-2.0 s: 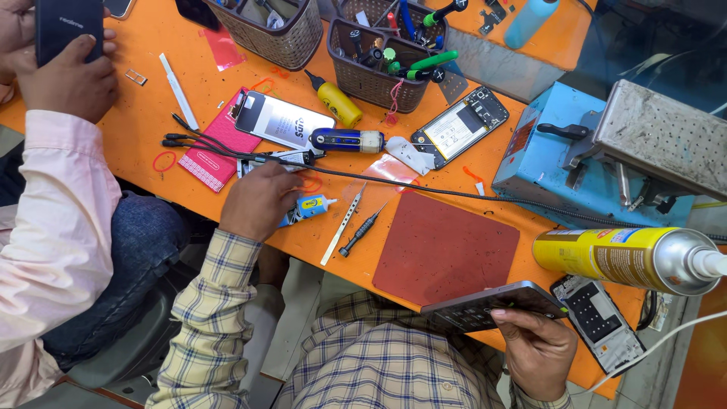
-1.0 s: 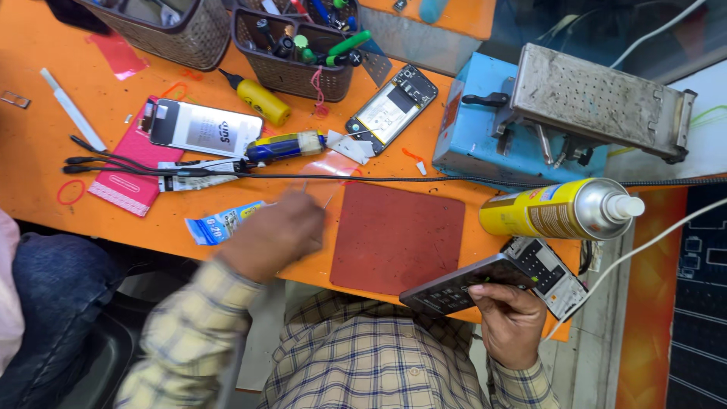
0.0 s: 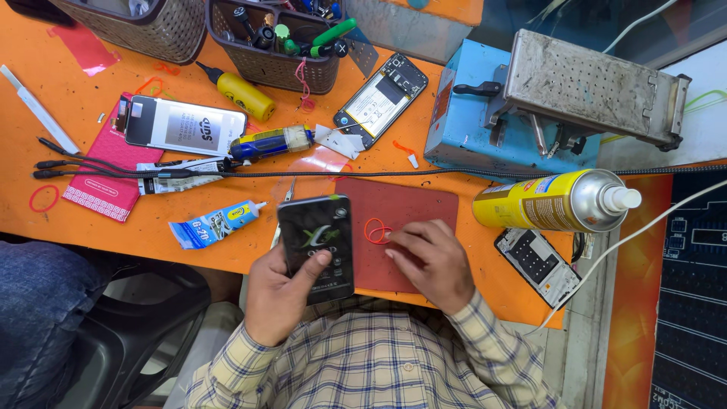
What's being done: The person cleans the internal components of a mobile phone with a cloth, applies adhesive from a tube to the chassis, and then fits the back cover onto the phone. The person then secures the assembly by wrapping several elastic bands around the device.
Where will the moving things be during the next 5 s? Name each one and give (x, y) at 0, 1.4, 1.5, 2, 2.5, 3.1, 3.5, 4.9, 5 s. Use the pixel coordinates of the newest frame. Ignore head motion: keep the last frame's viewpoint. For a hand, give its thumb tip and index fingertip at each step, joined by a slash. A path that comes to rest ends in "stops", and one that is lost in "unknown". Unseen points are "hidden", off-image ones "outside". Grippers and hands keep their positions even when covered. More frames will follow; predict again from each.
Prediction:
smartphone with OLED screen film: (317, 248) (396, 279) (400, 281) (406, 287) (293, 152) (416, 263) (426, 281) (338, 256) (321, 251)
pink rubber band: (375, 229) (489, 278) (484, 248) (441, 273) (382, 236) (444, 259) (450, 277) (320, 257) (306, 251)
left hand: (329, 258)/(332, 249) (399, 293)/(409, 276) (401, 294)/(408, 275) (408, 300)/(397, 282) (278, 154)/(284, 120) (417, 276)/(387, 198) (423, 298)/(407, 225) (351, 279)/(338, 238) (333, 264)/(321, 228)
right hand: (391, 253)/(393, 235) (464, 350)/(482, 232) (448, 369)/(488, 218) (419, 369)/(443, 218) (477, 392)/(444, 356) (449, 322)/(429, 223) (452, 318)/(445, 229) (394, 241)/(388, 220) (388, 253)/(387, 235)

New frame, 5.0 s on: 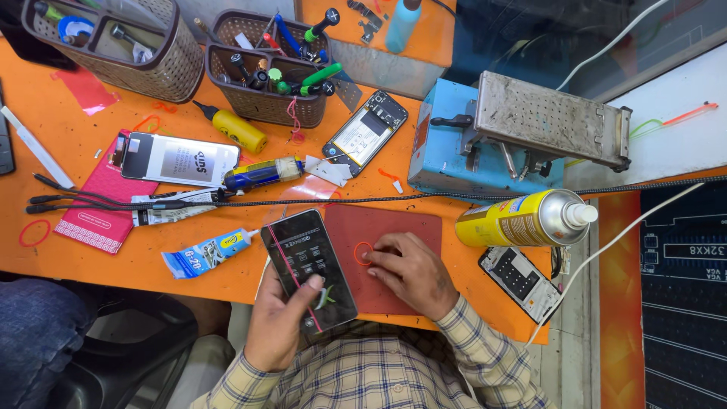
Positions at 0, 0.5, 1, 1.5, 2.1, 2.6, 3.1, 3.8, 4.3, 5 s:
smartphone with OLED screen film: (309, 273) (358, 304) (363, 300) (385, 290) (291, 171) (388, 281) (383, 292) (355, 272) (326, 267) (359, 263)
pink rubber band: (293, 276) (340, 299) (343, 290) (364, 282) (261, 176) (370, 270) (373, 278) (348, 255) (354, 252) (360, 249)
orange rubber band: (363, 253) (394, 266) (427, 280) (417, 290) (399, 254) (411, 282) (395, 305) (364, 285) (364, 281) (365, 275)
orange rubber band: (389, 175) (389, 175) (389, 175) (389, 175) (389, 175) (389, 175) (389, 175) (389, 175) (386, 205) (383, 248)
left hand: (321, 285)/(308, 251) (354, 305)/(358, 281) (362, 302)/(369, 274) (384, 308)/(369, 267) (272, 171)/(269, 142) (384, 296)/(354, 227) (379, 307)/(369, 234) (353, 308)/(343, 244) (331, 293)/(324, 240) (367, 292)/(348, 234)
right hand: (372, 272)/(371, 254) (385, 281)/(381, 274) (447, 289)/(425, 259) (396, 359)/(394, 238) (530, 372)/(498, 294) (406, 302)/(395, 250) (410, 294)/(401, 272) (400, 251)/(379, 253) (376, 168)/(379, 172) (391, 243)/(386, 240)

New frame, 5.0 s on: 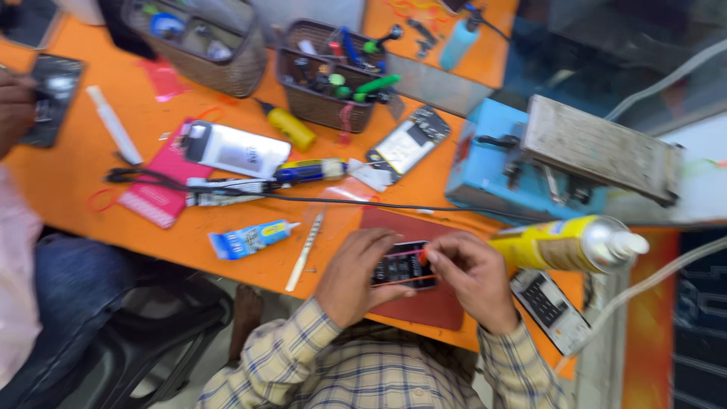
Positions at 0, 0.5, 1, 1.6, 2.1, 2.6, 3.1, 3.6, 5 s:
smartphone with OLED screen film: (400, 267) (383, 271) (369, 261) (422, 273) (428, 324) (351, 219) (388, 255) (431, 311) (410, 284)
pink rubber band: (403, 253) (392, 256) (388, 243) (434, 258) (436, 306) hidden hidden hidden (427, 270)
orange rubber band: (404, 279) (386, 284) (395, 269) (431, 285) (425, 338) hidden hidden hidden (419, 300)
orange rubber band: (424, 257) (412, 281) (456, 303) (469, 294) (445, 305) (419, 261) (382, 280) (464, 278) (407, 284)
left hand: (404, 296)/(393, 237) (380, 262)/(376, 257) (404, 296)/(401, 268) (406, 308)/(407, 251) (403, 346)/(413, 280) (374, 237)/(353, 202) (374, 290)/(374, 233) (403, 302)/(419, 270) (399, 306)/(403, 253)
right hand: (433, 252)/(428, 249) (442, 312)/(437, 315) (450, 316)/(447, 286) (437, 333)/(473, 266) (415, 364)/(435, 266) (476, 296)/(490, 254) (410, 313)/(401, 312) (469, 283)/(430, 220) (435, 293)/(417, 268)

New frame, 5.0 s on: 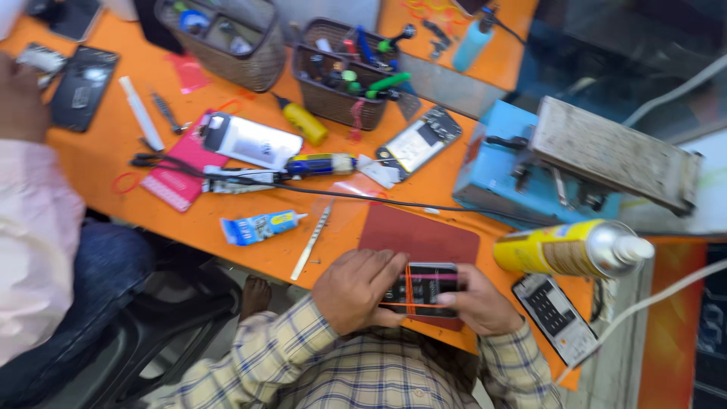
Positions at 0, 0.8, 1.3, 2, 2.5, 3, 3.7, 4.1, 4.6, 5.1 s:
smartphone with OLED screen film: (411, 289) (383, 270) stops
pink rubber band: (429, 276) (377, 257) stops
orange rubber band: (420, 306) (386, 284) stops
orange rubber band: (409, 289) (394, 270) stops
pinkish-red rubber band: (125, 183) (125, 183) hidden hidden hidden hidden hidden (400, 217) (397, 218) (423, 243)
blue adhesive tube: (261, 227) (261, 227) (261, 227) (261, 227) (261, 227) (261, 227) (287, 226) (280, 233) (272, 242) (272, 242)
left hand: (398, 309)/(403, 256) (338, 223)/(345, 204) (118, 181)/(120, 183) (236, 139)/(241, 131) (227, 127)/(246, 93) (238, 129)/(244, 119) (382, 230)/(383, 222) (370, 225)/(389, 222) (364, 274)/(365, 240) (413, 242)/(412, 230)
right hand: (435, 298)/(419, 273) (451, 271)/(452, 255) (446, 272)/(448, 256) (449, 275)/(449, 260) (451, 274)/(450, 260) (452, 274)/(451, 262) (454, 280)/(451, 270) (453, 279)/(452, 270) (402, 229)/(406, 222) (432, 256)/(434, 258)

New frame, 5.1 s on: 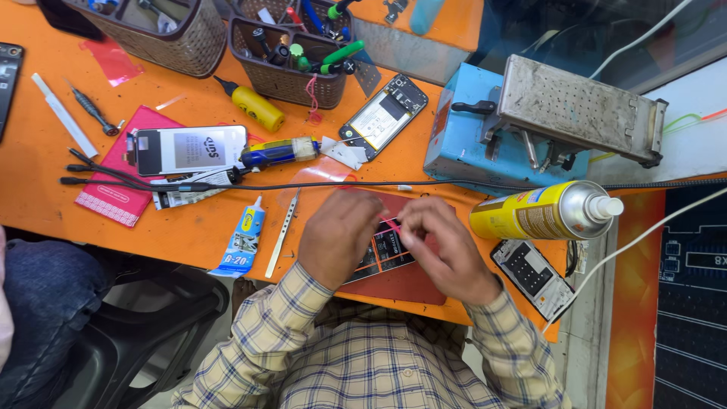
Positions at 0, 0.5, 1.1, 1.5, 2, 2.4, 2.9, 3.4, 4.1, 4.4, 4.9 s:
smartphone with OLED screen film: (373, 252) (373, 252) (372, 256) (348, 226) (348, 286) (312, 218) (360, 245) (369, 242) (348, 255) (343, 249) (347, 292)
pinkish-red rubber band: (393, 226) (455, 289) (418, 269) (393, 284) (410, 263) (379, 267) (388, 264) (396, 261) (404, 274) hidden hidden
left hand: (385, 223)/(381, 210) (419, 288)/(413, 240) (385, 287)/(391, 226) (369, 257)/(342, 197) (384, 305)/(397, 277) (351, 243)/(311, 177) (370, 290)/(380, 238) (384, 287)/(372, 217) (379, 282)/(396, 242) (342, 224)/(321, 205) (378, 338)/(374, 254)
right hand: (406, 236)/(408, 237) (457, 292)/(459, 270) (393, 318)/(421, 233) (429, 351)/(423, 341) (385, 266)/(373, 205) (465, 344)/(435, 319) (400, 238)/(382, 230) (397, 304)/(383, 303) (394, 296)/(388, 258) (360, 320)/(363, 249) (374, 285)/(362, 294)

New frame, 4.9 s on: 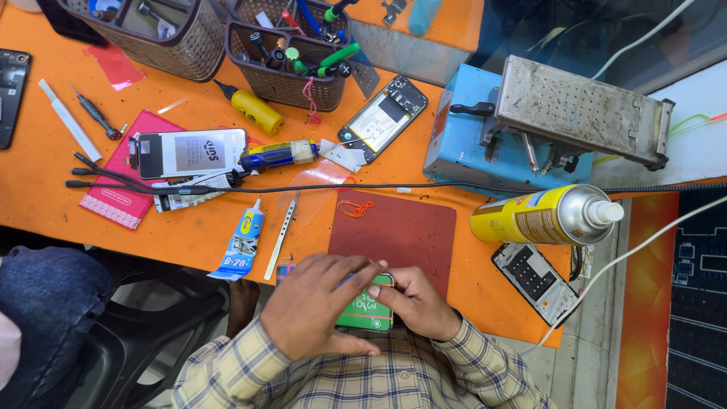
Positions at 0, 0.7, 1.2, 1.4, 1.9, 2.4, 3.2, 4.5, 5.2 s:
smartphone with OLED screen film: (346, 295) (312, 300) (342, 295) (332, 294) (370, 310) (355, 245) (351, 283) (342, 274) (338, 267)
pinkish-red rubber band: hidden hidden (334, 349) (327, 345) (300, 275) hidden hidden (287, 257) hidden
orange rubber band: (353, 208) (354, 208) (392, 266) (412, 269) (411, 298) (409, 303) (421, 264) (392, 280) (355, 250)
left hand: (376, 344)/(372, 260) (326, 295)/(327, 247) (324, 269)/(372, 250) (311, 255)/(365, 249) (394, 355)/(396, 277) (377, 277)/(346, 224) (386, 299)/(387, 256) (375, 290)/(388, 250) (349, 306)/(323, 247)
right hand: (374, 289)/(362, 297) (363, 221)/(362, 212) (403, 259)/(398, 261) (538, 298)/(520, 279) (381, 376)/(401, 272) (421, 352)/(402, 250) (408, 301)/(384, 225) (388, 298)/(383, 269) (380, 239)/(360, 242)

